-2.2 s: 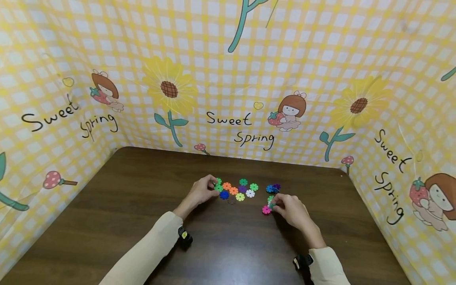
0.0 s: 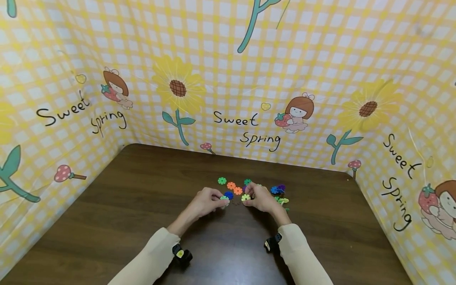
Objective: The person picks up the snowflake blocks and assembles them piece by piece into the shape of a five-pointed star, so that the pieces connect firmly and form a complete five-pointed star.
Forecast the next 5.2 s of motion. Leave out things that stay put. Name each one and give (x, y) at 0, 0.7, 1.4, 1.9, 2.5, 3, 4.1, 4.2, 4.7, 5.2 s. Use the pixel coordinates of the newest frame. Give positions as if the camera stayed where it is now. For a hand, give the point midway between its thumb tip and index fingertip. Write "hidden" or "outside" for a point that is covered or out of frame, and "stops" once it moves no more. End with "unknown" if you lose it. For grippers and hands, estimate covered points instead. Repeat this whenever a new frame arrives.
light green snowflake block: (224, 199) (229, 202) (233, 201) (234, 201) (235, 200) (228, 199) stops
yellow snowflake block: (246, 198) (243, 197) (240, 197) (239, 196) (239, 195) (230, 192) (228, 192) (229, 193) stops
right hand: (237, 197) (234, 197) (232, 198) (232, 196) (230, 194) (227, 194) (232, 202) (232, 202) (233, 199) (230, 197)

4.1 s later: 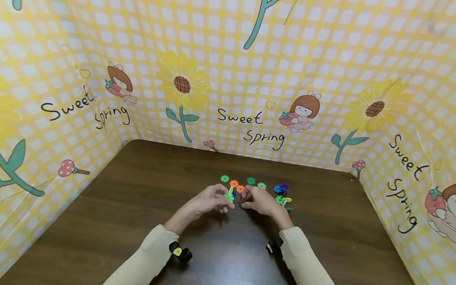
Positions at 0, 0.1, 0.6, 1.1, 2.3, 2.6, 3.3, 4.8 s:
light green snowflake block: (229, 197) (229, 197) (231, 198) (232, 199) (240, 199) (241, 201) (259, 209) (278, 215)
yellow snowflake block: (232, 191) (232, 191) (233, 192) (235, 192) (242, 193) (245, 194) (263, 203) hidden
brown snowflake block: (242, 201) (243, 201) (243, 196) (240, 196) (246, 196) (247, 198) (267, 207) hidden
left hand: (222, 196) (222, 197) (224, 198) (225, 197) (232, 195) (234, 196) (226, 187) (217, 186)
right hand: (234, 200) (235, 200) (236, 198) (233, 195) (237, 195) (240, 197) (258, 204) (250, 186)

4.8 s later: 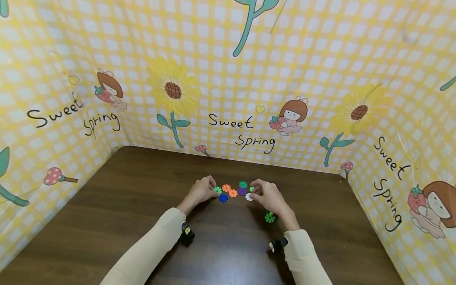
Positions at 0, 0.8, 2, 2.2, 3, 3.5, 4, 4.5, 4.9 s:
light green snowflake block: (217, 191) (221, 206) (222, 206) (222, 205) (226, 205) (223, 203) stops
orange snowflake block: (233, 193) (232, 196) (233, 201) (233, 202) (230, 199) (226, 195) stops
dark blue snowflake block: (223, 198) (223, 198) (223, 198) (223, 198) (223, 198) (223, 198) (223, 198) (227, 202) (232, 204)
left hand: (210, 190) (215, 205) stops
right hand: (242, 190) (223, 195) (226, 201) (225, 201) (222, 200) (218, 196) (215, 196) (219, 202) (226, 202)

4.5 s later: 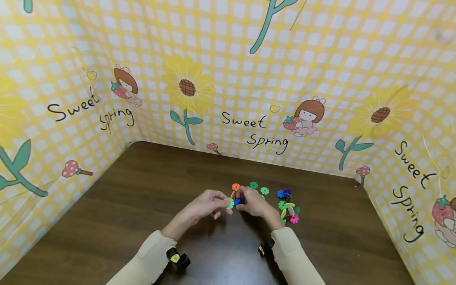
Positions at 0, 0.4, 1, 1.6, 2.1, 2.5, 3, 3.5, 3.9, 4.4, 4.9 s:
light green snowflake block: (230, 203) (233, 204) (235, 204) (238, 202) (239, 201) (237, 202) (235, 202) (234, 205) (233, 208) (236, 207) (237, 206)
orange snowflake block: (233, 194) (235, 195) (237, 195) (239, 194) (238, 194) (237, 194) (236, 194) (238, 196) (238, 202) (243, 203) (245, 203)
dark blue snowflake block: (238, 202) (244, 205) (244, 200) (243, 198) (244, 194) (244, 196) (242, 198) (242, 203) (242, 210) (243, 212) (245, 211)
right hand: (229, 202) (236, 202) (235, 200) (234, 198) (236, 193) (243, 196) (250, 200) (250, 204) (248, 201) (246, 197) (244, 197)

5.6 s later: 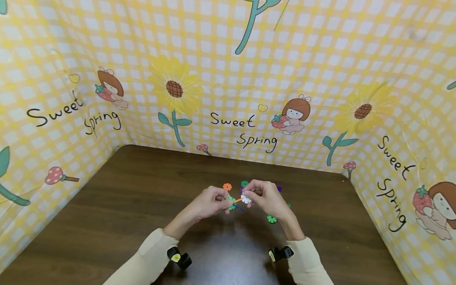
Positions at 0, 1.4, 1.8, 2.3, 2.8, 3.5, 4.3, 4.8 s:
light green snowflake block: (271, 219) (271, 219) (271, 219) (271, 219) (271, 218) (263, 202) (259, 182) (257, 183)
white snowflake block: (246, 198) (248, 198) (247, 197) (246, 196) (243, 189) (245, 193) (243, 197) (243, 197)
right hand: (237, 193) (236, 193) (246, 193) (262, 205) (261, 214) (249, 203) (247, 184) (245, 185)

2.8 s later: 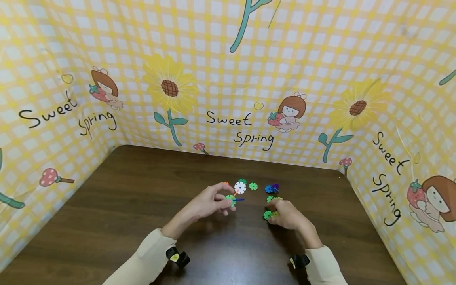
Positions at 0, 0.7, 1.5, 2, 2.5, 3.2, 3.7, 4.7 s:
light green snowflake block: (269, 215) (260, 199) (256, 180) (253, 181) (253, 182) (250, 185) (249, 187) (231, 186)
yellow snowflake block: hidden hidden (253, 191) (252, 192) (251, 194) (248, 198) (247, 201) (235, 194)
light green snowflake block: (230, 199) (230, 201) (226, 201) (225, 199) (221, 196) (220, 196) (221, 200) (216, 215)
orange snowflake block: (235, 193) (236, 196) (232, 198) (233, 198) (230, 196) (227, 199) (228, 202) hidden
dark blue snowflake block: (239, 200) (239, 204) (235, 206) (233, 205) hidden hidden hidden (223, 215)
white snowflake block: (240, 187) (242, 191) (240, 195) (240, 195) (238, 196) (234, 198) (235, 203) (228, 202)
right hand: (259, 212) (247, 201) (243, 182) (241, 183) (241, 185) (236, 189) (236, 192) (233, 182)

